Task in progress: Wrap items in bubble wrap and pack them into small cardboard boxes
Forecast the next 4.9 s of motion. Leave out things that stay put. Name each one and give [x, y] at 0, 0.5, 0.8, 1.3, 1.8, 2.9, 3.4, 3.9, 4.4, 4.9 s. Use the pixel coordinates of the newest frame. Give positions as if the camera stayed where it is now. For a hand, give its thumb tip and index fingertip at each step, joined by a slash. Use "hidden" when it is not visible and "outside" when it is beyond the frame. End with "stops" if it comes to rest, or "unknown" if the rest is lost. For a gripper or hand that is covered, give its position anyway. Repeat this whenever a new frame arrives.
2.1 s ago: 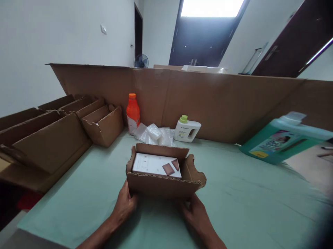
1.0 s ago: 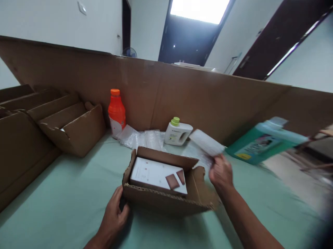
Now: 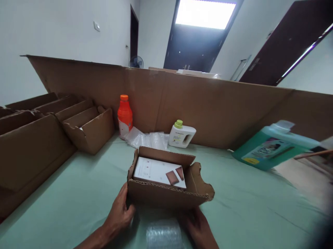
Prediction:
long bubble wrap strip: [163, 234] [163, 234] [163, 234] [163, 234] [163, 234] [163, 234] [163, 234] [163, 234] [163, 234] outside
short bubble wrap strip: hidden [157, 141] [158, 136] [217, 165] outside outside outside outside outside outside
wide bubble wrap sheet: hidden [157, 141] [158, 136] [222, 159] outside outside [167, 180] [153, 136] stops
left hand: [131, 202]/[135, 180] [121, 189]/[123, 194] [123, 187]/[123, 194] [116, 188]/[120, 185] outside [92, 203]/[92, 204] outside unknown
right hand: [180, 211]/[178, 197] [163, 148]/[160, 142] [162, 137]/[162, 137] [225, 165]/[225, 165] outside/[164, 245] [213, 243]/[215, 243] unknown

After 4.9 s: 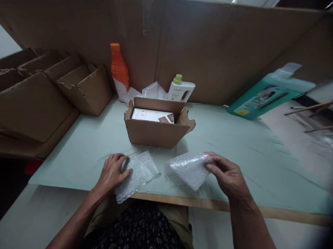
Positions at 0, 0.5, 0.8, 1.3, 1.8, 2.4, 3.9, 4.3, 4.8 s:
long bubble wrap strip: [189, 169] [230, 167] [199, 180] [163, 168] [140, 180] [144, 179] [151, 168] stops
short bubble wrap strip: [137, 174] [142, 170] [140, 165] [101, 144] [96, 138] [96, 138] [96, 138] [96, 138] [96, 149]
left hand: [129, 167]/[129, 158] [130, 164]/[137, 156] [130, 168]/[129, 155] [100, 155]/[103, 144] [132, 184]/[139, 174] [109, 178]/[107, 177] [84, 139]/[78, 137] [89, 140]/[88, 141] [82, 157]/[98, 142]
right hand: [207, 163]/[205, 161] [255, 166]/[256, 168] [209, 162]/[210, 167] [155, 173]/[155, 174] [143, 195]/[138, 181] [179, 179]/[179, 179] [135, 145]/[131, 139] [101, 140]/[107, 132] [120, 138]/[119, 141]

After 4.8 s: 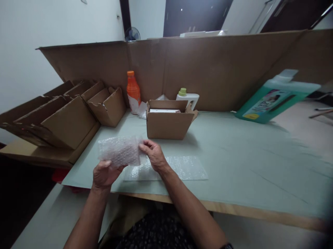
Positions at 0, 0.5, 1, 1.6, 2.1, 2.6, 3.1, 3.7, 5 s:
long bubble wrap strip: [174, 168] [174, 168] [162, 172] [165, 169] [163, 168] [168, 173] [173, 191] [168, 176] [168, 167]
short bubble wrap strip: [121, 151] [166, 171] [165, 168] [170, 169] [166, 169] [168, 173] [172, 192] [167, 177] [168, 169]
left hand: [111, 157]/[121, 146] [147, 175]/[141, 161] [142, 171]/[139, 158] [148, 173]/[143, 160] [157, 187]/[160, 175] [137, 168]/[138, 167] [168, 146]/[176, 146] [157, 213]/[166, 206] [160, 179]/[160, 167]
right hand: [139, 142]/[137, 146] [192, 166]/[191, 166] [190, 166]/[189, 163] [197, 164]/[199, 159] [183, 173]/[178, 166] [194, 173]/[194, 171] [178, 225]/[178, 196] [189, 209]/[172, 199] [175, 191]/[172, 179]

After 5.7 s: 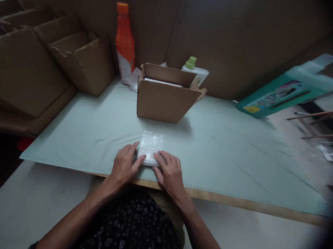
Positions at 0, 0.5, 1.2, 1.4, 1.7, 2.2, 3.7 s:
small cardboard box holding a white carton: [165, 94] [165, 94] [165, 94] [165, 94] [165, 94] [165, 94] [144, 104]
long bubble wrap strip: [151, 149] [146, 169] [160, 176] [189, 151] [210, 76] [188, 87] [173, 100]
short bubble wrap strip: [151, 149] [146, 169] [160, 176] [189, 151] [210, 76] [188, 87] [173, 100]
left hand: [142, 155]/[139, 145] [145, 169]/[145, 163] [149, 184]/[155, 175] [158, 124]/[164, 106] [160, 91]/[166, 90] [161, 90]/[164, 93] [129, 111]/[121, 105]
right hand: [155, 165]/[153, 155] [152, 172]/[150, 167] [168, 176]/[164, 168] [198, 147]/[198, 143] [225, 69]/[219, 74] [184, 86]/[189, 86] [167, 113]/[170, 102]

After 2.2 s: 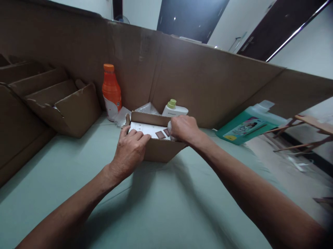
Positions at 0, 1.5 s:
small cardboard box holding a white carton: [158, 140] [129, 156]
long bubble wrap strip: [171, 129] [158, 147]
short bubble wrap strip: [171, 129] [158, 147]
left hand: [144, 139]/[149, 140] [110, 165]/[102, 155]
right hand: [167, 128]/[171, 128] [153, 165]/[155, 149]

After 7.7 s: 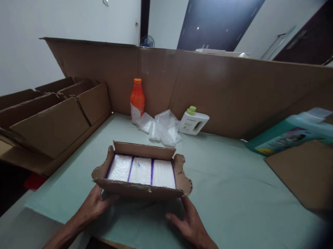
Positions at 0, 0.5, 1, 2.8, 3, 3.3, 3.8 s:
small cardboard box holding tissue packs: [142, 174] [179, 176] [178, 175] [174, 159] [174, 159] [174, 159] [177, 155]
wide bubble wrap sheet: [168, 127] [168, 127] [181, 122] outside outside [176, 234] [163, 208]
left hand: [118, 192]/[117, 179] [145, 182]/[144, 164] [145, 181]/[143, 162] outside outside [143, 214]/[145, 208] [154, 166]/[151, 148]
right hand: [168, 210]/[173, 183] [203, 160]/[199, 163] [190, 129]/[185, 131] unknown

